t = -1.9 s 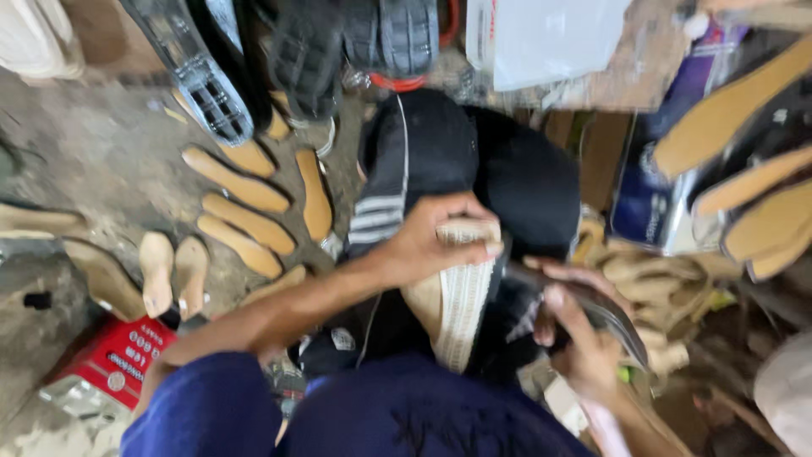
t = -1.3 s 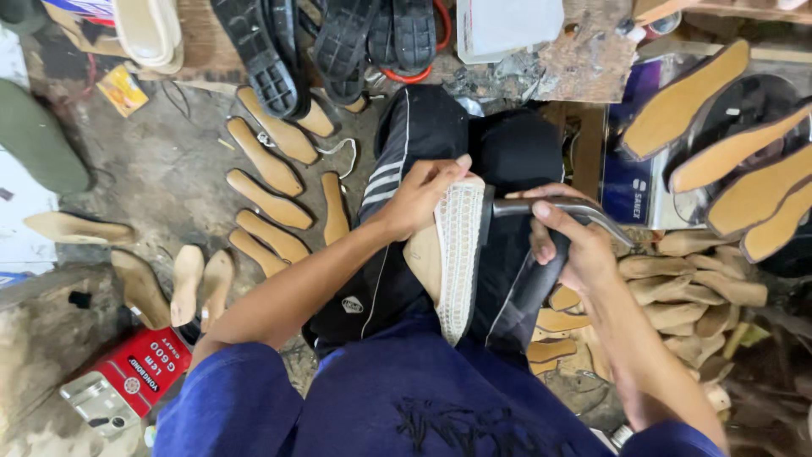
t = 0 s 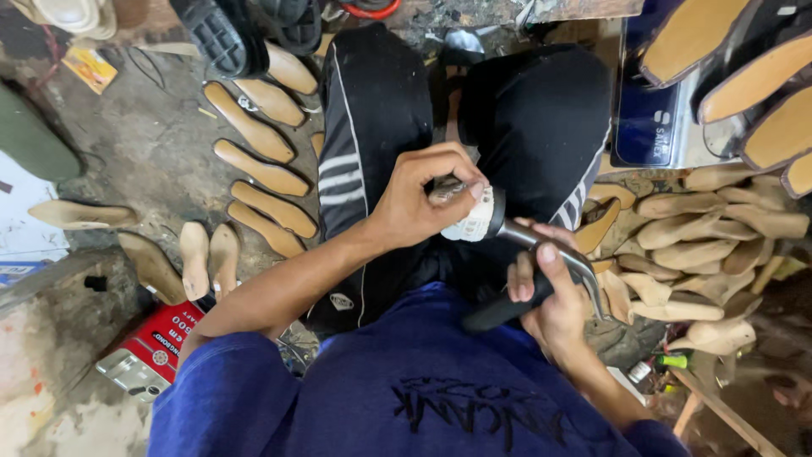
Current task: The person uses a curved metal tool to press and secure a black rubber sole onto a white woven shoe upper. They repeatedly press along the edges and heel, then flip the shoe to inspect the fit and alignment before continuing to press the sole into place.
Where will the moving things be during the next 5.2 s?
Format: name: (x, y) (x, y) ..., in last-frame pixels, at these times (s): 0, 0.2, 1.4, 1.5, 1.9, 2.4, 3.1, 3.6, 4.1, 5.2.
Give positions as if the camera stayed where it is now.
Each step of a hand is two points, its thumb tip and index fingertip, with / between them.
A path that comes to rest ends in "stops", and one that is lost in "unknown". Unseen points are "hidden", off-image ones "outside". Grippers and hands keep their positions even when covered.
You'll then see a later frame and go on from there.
white woven shoe with black sole on wooden last: (471, 213) (468, 215) (469, 209) (489, 227) (474, 206) (471, 187) (481, 189) (478, 172) (471, 199) (478, 207)
curved metal cobbler's hammer with black handle: (546, 258) (571, 253) (563, 221) (589, 248) (570, 267) (560, 310) (566, 303) (569, 256) (560, 309) (563, 287)
left hand: (478, 191)/(472, 186) (478, 191)/(469, 187) (464, 174)/(464, 178) (473, 211)/(471, 211) (426, 215)/(394, 154) (462, 215)/(465, 192) (470, 241)/(461, 213) (466, 221)/(455, 190) (461, 234)/(453, 211) (463, 263)/(455, 241)
right hand: (548, 252)/(540, 230) (546, 252)/(544, 230) (563, 214)/(548, 192) (596, 249)/(583, 217) (578, 272)/(565, 243) (538, 302)/(538, 281) (540, 293)/(540, 274) (537, 255)/(533, 239) (544, 303)/(537, 286) (520, 279)/(517, 261)

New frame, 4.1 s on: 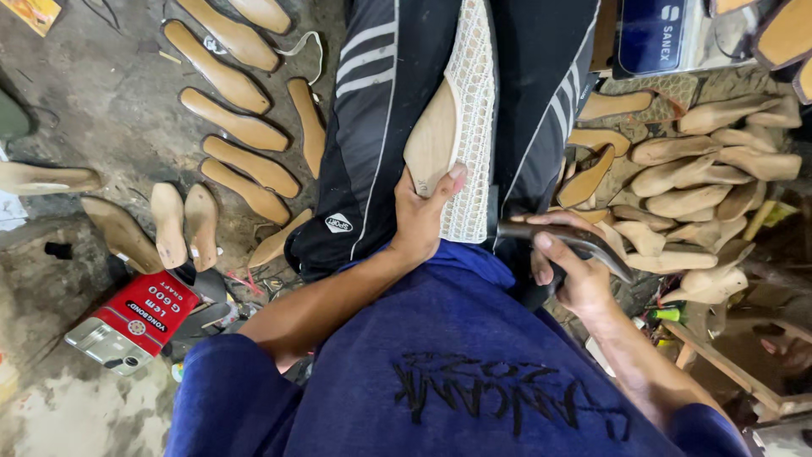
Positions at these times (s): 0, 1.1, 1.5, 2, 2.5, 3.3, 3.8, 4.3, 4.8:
white woven shoe with black sole on wooden last: (463, 133) (470, 144) (470, 146) (466, 151) (471, 157) (473, 157) (472, 156) (463, 148) (440, 157)
curved metal cobbler's hammer with black handle: (561, 241) (568, 221) (563, 211) (558, 182) (574, 184) (587, 154) (599, 123) (590, 74) (542, 164)
left hand: (454, 171)/(444, 150) (456, 205)/(447, 184) (458, 202)/(442, 177) (455, 206)/(445, 183) (459, 209)/(452, 188) (462, 209)/(455, 185) (464, 208)/(450, 178) (458, 198)/(448, 176) (433, 52)/(476, 41)
right hand: (544, 236)/(535, 220) (520, 207)/(516, 190) (522, 198)/(520, 186) (531, 169)/(530, 154) (535, 158)/(542, 142) (543, 133)/(546, 116) (544, 108)/(548, 87) (541, 77)/(541, 62) (549, 149)/(525, 134)

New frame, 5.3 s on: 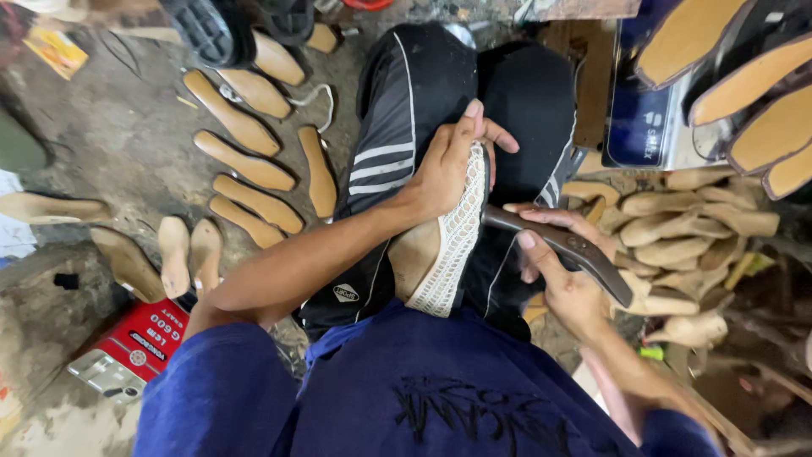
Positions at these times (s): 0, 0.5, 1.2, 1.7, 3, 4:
white woven shoe with black sole on wooden last: (447, 235) (450, 232) (448, 230) (445, 239) (498, 258) (474, 118)
curved metal cobbler's hammer with black handle: (558, 241) (560, 222) (580, 218) (580, 187) (480, 292) (480, 292)
left hand: (467, 106)/(508, 153) (467, 114)/(508, 161) (471, 118)/(508, 164) (463, 120)/(501, 165) (460, 215)/(481, 160) (396, 121)/(369, 82)
right hand: (526, 239)/(526, 224) (548, 211)/(537, 192) (523, 213)/(526, 185) (513, 195)/(512, 161) (477, 240)/(504, 191) (535, 104)/(556, 77)

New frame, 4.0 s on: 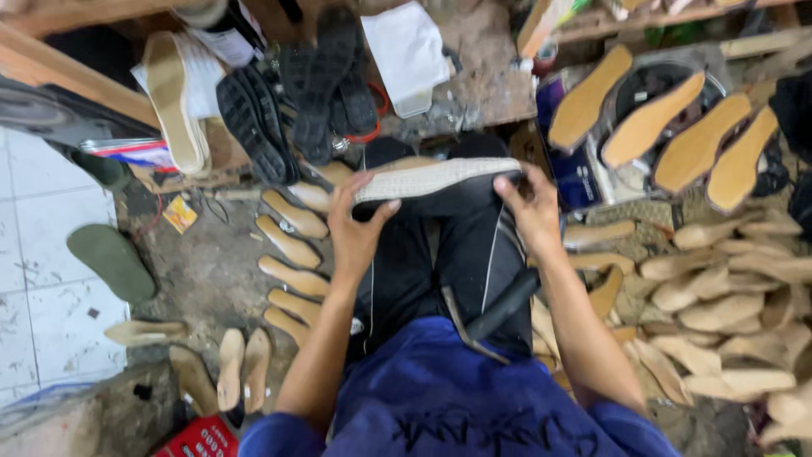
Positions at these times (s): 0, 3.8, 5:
white woven shoe with black sole on wooden last: (438, 184) (425, 198) (437, 184)
curved metal cobbler's hammer with black handle: (482, 324) (482, 324) (553, 197)
left hand: (392, 204)/(369, 180) (324, 263)/(255, 200) (390, 178)/(379, 158)
right hand: (498, 182)/(509, 164) (483, 269)/(477, 251) (522, 201)/(517, 182)

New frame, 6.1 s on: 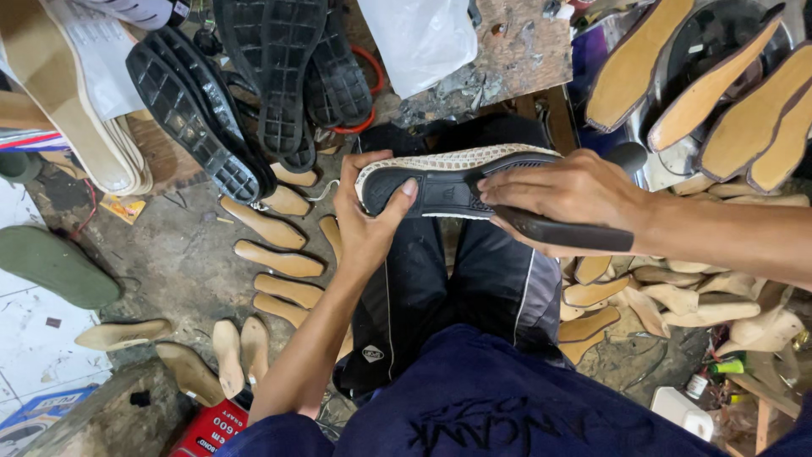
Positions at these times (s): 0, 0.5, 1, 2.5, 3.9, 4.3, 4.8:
white woven shoe with black sole on wooden last: (454, 183) (441, 165) (453, 136) (451, 141) (461, 138) (462, 143) (458, 162)
curved metal cobbler's hammer with black handle: (558, 231) (533, 205) outside (589, 195) (458, 211) (722, 455) (503, 283)
left hand: (412, 184)/(388, 158) (407, 164)/(386, 140) (392, 132)/(379, 112) (388, 136)/(372, 117) (345, 124)/(376, 111) (350, 121)/(382, 112) (328, 147)/(371, 139)
right hand: (508, 217)/(494, 196) (482, 199)/(477, 175) (726, 406)/(725, 332) (558, 220)/(549, 213) (440, 225)/(447, 191) (585, 372)/(577, 324) (522, 281)/(521, 257)

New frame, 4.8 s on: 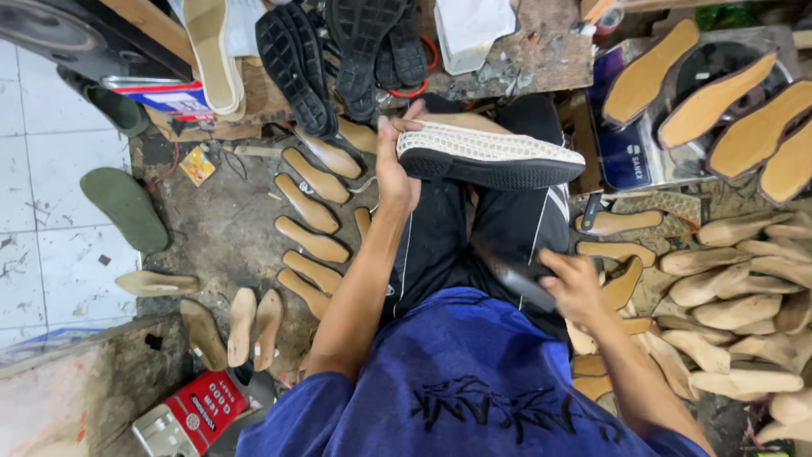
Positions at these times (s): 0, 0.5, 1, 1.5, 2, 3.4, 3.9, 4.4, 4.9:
white woven shoe with black sole on wooden last: (488, 152) (509, 158) (496, 163) (478, 177) (473, 184) (511, 149) (495, 239) (489, 207) (486, 233)
curved metal cobbler's hammer with black handle: (518, 275) (517, 315) (517, 315) (517, 315) (517, 315) (517, 315) (517, 315) (522, 319) (588, 238)
left hand: (382, 119)/(418, 120) (422, 126)/(479, 122) (508, 200)/(502, 124) (491, 206)/(479, 140) (485, 211)/(467, 141) (377, 157)/(380, 123) (483, 228)/(490, 188) (469, 188)/(473, 156) (495, 162)/(505, 156)
right hand: (536, 278)/(538, 252) (529, 217)/(583, 164) (479, 190)/(521, 110) (475, 227)/(497, 145) (471, 242)/(499, 148) (653, 161)/(608, 130) (572, 176)/(549, 170) (541, 332)/(512, 309) (585, 234)/(568, 215)

